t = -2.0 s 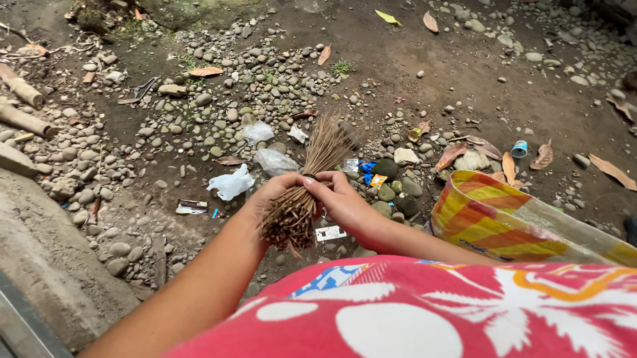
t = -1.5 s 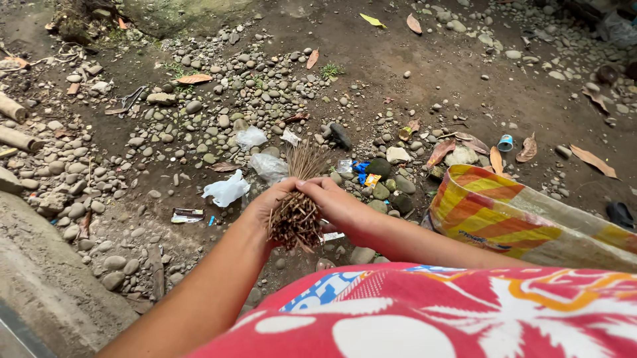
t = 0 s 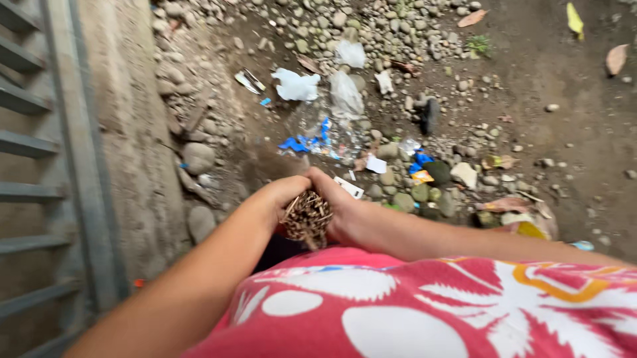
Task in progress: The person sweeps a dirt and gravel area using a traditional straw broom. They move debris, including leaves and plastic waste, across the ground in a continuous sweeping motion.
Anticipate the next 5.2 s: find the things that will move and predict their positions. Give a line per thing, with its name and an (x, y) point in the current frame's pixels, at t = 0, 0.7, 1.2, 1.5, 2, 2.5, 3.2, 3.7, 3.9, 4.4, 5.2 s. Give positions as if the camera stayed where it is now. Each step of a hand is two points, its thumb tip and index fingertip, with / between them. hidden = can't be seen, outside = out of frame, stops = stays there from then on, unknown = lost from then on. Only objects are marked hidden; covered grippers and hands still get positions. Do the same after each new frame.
straw broom with black band: (307, 207) (289, 223) (327, 158) (317, 147) (255, 110) (187, 2) outside (184, 24) outside (207, 15) outside
white plastic bag: (297, 86) (297, 86) (297, 86) (312, 68) (295, 36) outside (471, 94) stops
translucent plastic bag: (345, 94) (345, 94) (345, 94) (345, 94) (345, 94) (357, 61) (398, 89) stops
clear plastic wrap with blue print: (314, 137) (439, 120) (424, 109) stops
brown and white wrapper: (249, 82) (249, 82) (249, 82) (249, 82) (249, 82) (326, 23) outside outside hidden hidden hidden
pale brown dry leaf: (310, 65) (310, 65) hidden hidden hidden hidden outside outside outside outside outside
left hand: (323, 186)/(327, 184) (296, 210)/(305, 210) (329, 183)/(339, 183) (320, 161)/(330, 161) (275, 104)/(279, 113) (166, 8)/(182, 24) (177, 20)/(192, 32) (215, 36)/(227, 46) (211, 23)/(225, 34) (227, 40)/(238, 50) outside
right hand: (301, 172)/(276, 203) (297, 221)/(289, 234) (312, 159)/(279, 186) (305, 147)/(284, 160) (255, 93)/(247, 115) outside/(128, 9) outside outside outside outside outside

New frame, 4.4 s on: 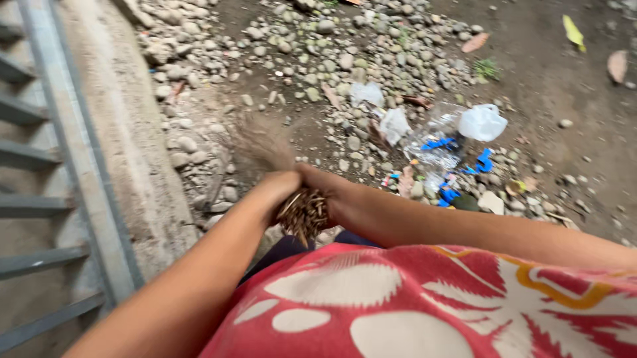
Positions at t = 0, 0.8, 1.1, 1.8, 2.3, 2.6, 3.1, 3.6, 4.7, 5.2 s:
straw broom with black band: (287, 179) (323, 129) (305, 110) (471, 51) (496, 62) (413, 46) (385, 74) (205, 58) (143, 30) outside
small translucent plastic bag: (366, 93) (366, 93) (366, 93) outside outside outside (636, 17) hidden hidden hidden
brown and white wrapper: hidden hidden hidden hidden outside (449, 107) stops
pale brown dry leaf: (377, 131) (502, 126) (451, 146) (451, 146) (451, 146) (451, 146) hidden hidden hidden hidden
left hand: (295, 180)/(304, 183) (327, 131)/(335, 137) (325, 106)/(325, 120) (482, 53)/(470, 58) (503, 63)/(497, 63) (422, 51)/(410, 50) (398, 78)/(386, 81) (213, 58)/(209, 60) (158, 29)/(163, 34) outside
right hand: (306, 188)/(281, 188) (330, 118)/(305, 152) (399, 85)/(381, 105) (490, 42)/(457, 81) (494, 46)/(480, 70) (489, 37)/(462, 69) (423, 45)/(414, 67) (313, 42)/(315, 59) outside/(196, 7) outside

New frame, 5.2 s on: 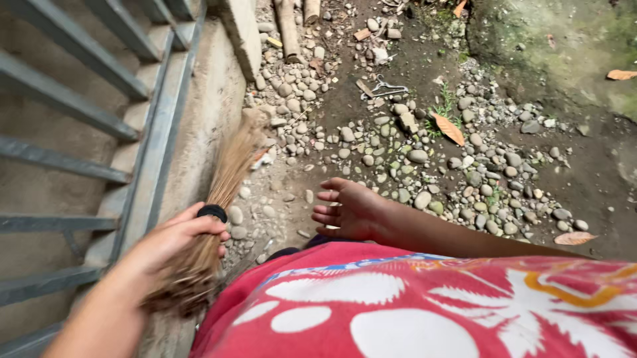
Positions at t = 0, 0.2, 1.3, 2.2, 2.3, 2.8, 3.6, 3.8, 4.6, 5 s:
straw broom with black band: (212, 214) (283, 199) (248, 184) (334, 89) (345, 91) outside outside outside outside outside
large orange-brown leaf: (448, 129) (448, 129) (448, 129) (448, 129) (448, 129) (448, 129) (448, 129) (448, 129) (448, 129) outside
crumpled white paper scrap: (262, 159) (281, 144) (379, 68) (377, 47) (365, 58) outside outside outside outside outside
left hand: (225, 222)/(226, 213) (294, 204)/(282, 190) (248, 193)/(249, 176) (342, 96)/(343, 95) (363, 96)/(361, 105) outside outside outside outside outside/(491, 3)
right hand: (323, 186)/(320, 197) (341, 172)/(338, 184) (342, 159)/(336, 173) (389, 122)/(379, 131) (394, 112)/(383, 120) (385, 35)/(370, 40) (383, 23)/(365, 28) (378, 11)/(362, 17) (463, 14)/(443, 19) (510, 13)/(469, 36)

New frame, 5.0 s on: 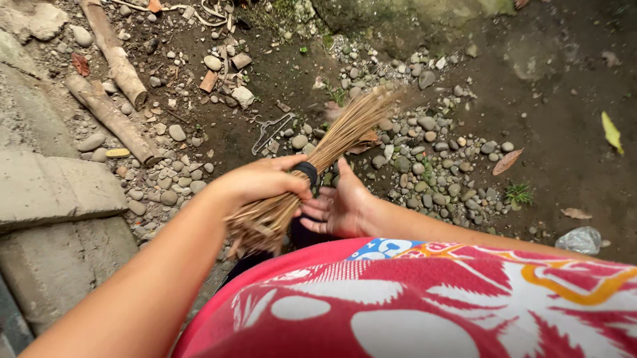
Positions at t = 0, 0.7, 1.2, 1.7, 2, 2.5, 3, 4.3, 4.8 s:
straw broom with black band: (306, 173) (373, 176) (329, 162) (356, 122) (251, 136) (243, 147) (218, 143) (407, 165) (399, 178)
large orange-brown leaf: (366, 136) (448, 198) (465, 211) stops
crumpled white paper scrap: (252, 122) (319, 110) (369, 101) (493, 86) (360, 58) (348, 39) (337, 22) hidden hidden
left hand: (304, 191)/(311, 162) (371, 192)/(381, 169) (345, 177)/(342, 167) (359, 131)/(367, 125) (255, 150)/(258, 134) (259, 150)/(259, 141) (222, 161)/(220, 132) (410, 175)/(414, 168) (408, 189)/(409, 182)
right hand: (341, 158)/(312, 190) (390, 156)/(349, 173) (392, 154)/(352, 182) (404, 137)/(365, 163) (391, 134)/(357, 160) (388, 137)/(358, 160) (386, 138)/(356, 159) (439, 175)/(409, 197) (440, 186)/(407, 202)

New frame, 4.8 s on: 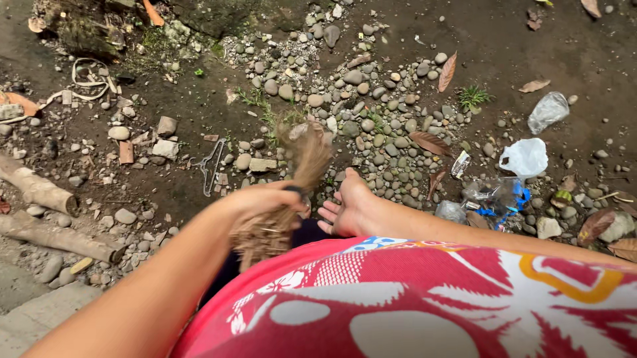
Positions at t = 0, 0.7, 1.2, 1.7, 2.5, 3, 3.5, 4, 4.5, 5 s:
straw broom with black band: (293, 194) (335, 148) outside outside outside outside outside outside outside outside
curled orange leaf: (152, 13) (152, 13) (152, 13) (152, 13) (152, 13) (152, 13) (152, 13) outside outside outside
left hand: (302, 205)/(310, 188) (342, 154)/(346, 149) outside outside outside outside outside outside outside outside
right hand: (349, 170)/(333, 197) (375, 159)/(346, 176) (371, 105)/(340, 113) outside outside outside outside outside outside outside

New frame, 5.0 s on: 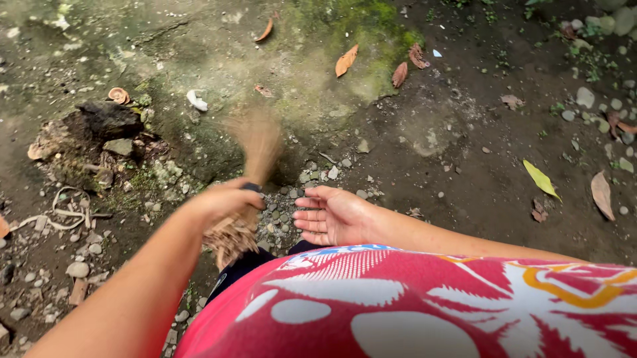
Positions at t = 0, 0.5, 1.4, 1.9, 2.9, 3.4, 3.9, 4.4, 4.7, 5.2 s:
straw broom with black band: (249, 189) (186, 159) outside outside outside outside outside outside outside outside
crumpled white paper scrap: (197, 100) (197, 100) (197, 100) outside outside outside outside outside outside outside
curled orange leaf: (265, 31) (265, 31) (265, 31) (265, 31) outside (497, 129) stops
flat orange leaf: (346, 61) (346, 61) (346, 61) (346, 61) (346, 61) (346, 61) (346, 61) outside outside outside
left hand: (263, 203)/(266, 186) (181, 177)/(197, 159) outside outside outside outside outside outside outside outside
right hand: (307, 191)/(300, 205) (310, 174)/(302, 184) outside outside outside outside outside outside outside outside

